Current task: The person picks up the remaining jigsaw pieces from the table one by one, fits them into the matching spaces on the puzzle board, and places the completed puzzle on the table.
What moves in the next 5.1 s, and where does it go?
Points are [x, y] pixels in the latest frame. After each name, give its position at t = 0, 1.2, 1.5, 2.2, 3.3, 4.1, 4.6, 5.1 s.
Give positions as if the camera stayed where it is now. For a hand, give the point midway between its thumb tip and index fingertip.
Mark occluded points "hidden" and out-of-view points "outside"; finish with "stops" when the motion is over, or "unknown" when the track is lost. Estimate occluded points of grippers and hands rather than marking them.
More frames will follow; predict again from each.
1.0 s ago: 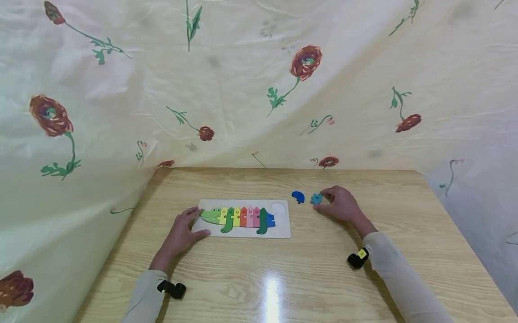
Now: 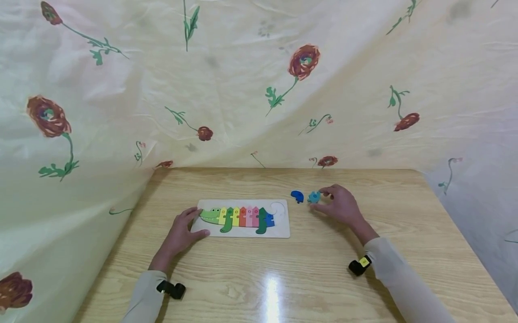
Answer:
teal jigsaw piece: [314, 197] [290, 206] [285, 208] [281, 213] [278, 216] stops
right hand: [323, 200] [299, 208] [295, 211] [290, 216] [288, 220] [292, 217] [299, 210] [306, 200]

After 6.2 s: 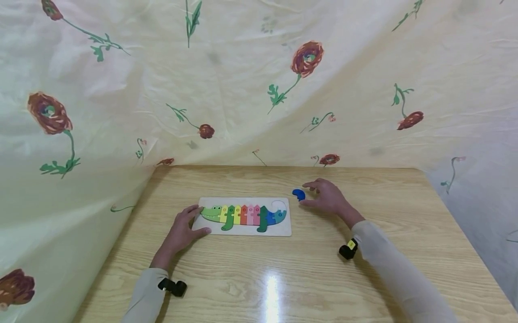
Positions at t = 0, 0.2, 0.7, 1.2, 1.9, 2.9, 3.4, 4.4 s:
dark blue curved jigsaw piece: [299, 194] [299, 194] [299, 193] [298, 193] [298, 193] [287, 194] [281, 197] [279, 202]
right hand: [310, 195] [309, 196] [308, 197] [308, 198] [307, 196] [296, 198] [290, 201] [289, 205]

